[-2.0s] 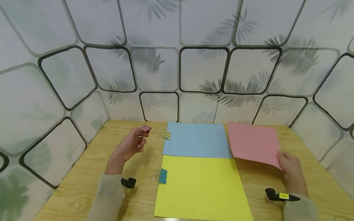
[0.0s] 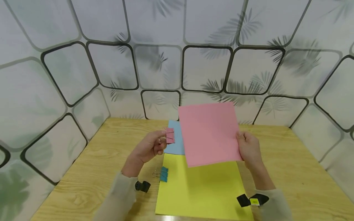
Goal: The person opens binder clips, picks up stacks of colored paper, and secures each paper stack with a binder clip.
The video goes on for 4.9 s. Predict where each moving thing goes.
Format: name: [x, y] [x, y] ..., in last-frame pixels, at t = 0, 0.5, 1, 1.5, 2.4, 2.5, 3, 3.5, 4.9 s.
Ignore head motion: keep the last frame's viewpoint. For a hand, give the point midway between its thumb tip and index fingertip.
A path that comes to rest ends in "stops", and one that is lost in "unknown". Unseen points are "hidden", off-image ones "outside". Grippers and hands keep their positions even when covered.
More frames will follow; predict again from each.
pink paper stack: [210, 134] [209, 136] [208, 136] [208, 136] [203, 137] [202, 137] stops
left hand: [166, 135] [165, 138] [167, 139] [168, 139] [169, 138] [169, 139] [173, 139] stops
right hand: [236, 134] [234, 134] [234, 135] [233, 135] [229, 135] [228, 135] [227, 136] [227, 136] [224, 138]

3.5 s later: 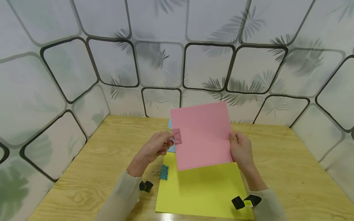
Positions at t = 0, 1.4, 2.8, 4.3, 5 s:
pink binder clip: [176, 136] [175, 137] [181, 142] [207, 146] [227, 147]
pink paper stack: [202, 136] [201, 137] [208, 138] [236, 146] [255, 151]
left hand: [175, 136] [173, 137] [177, 142] [199, 149] [220, 149]
right hand: [228, 135] [225, 137] [231, 137] [260, 148] [282, 155]

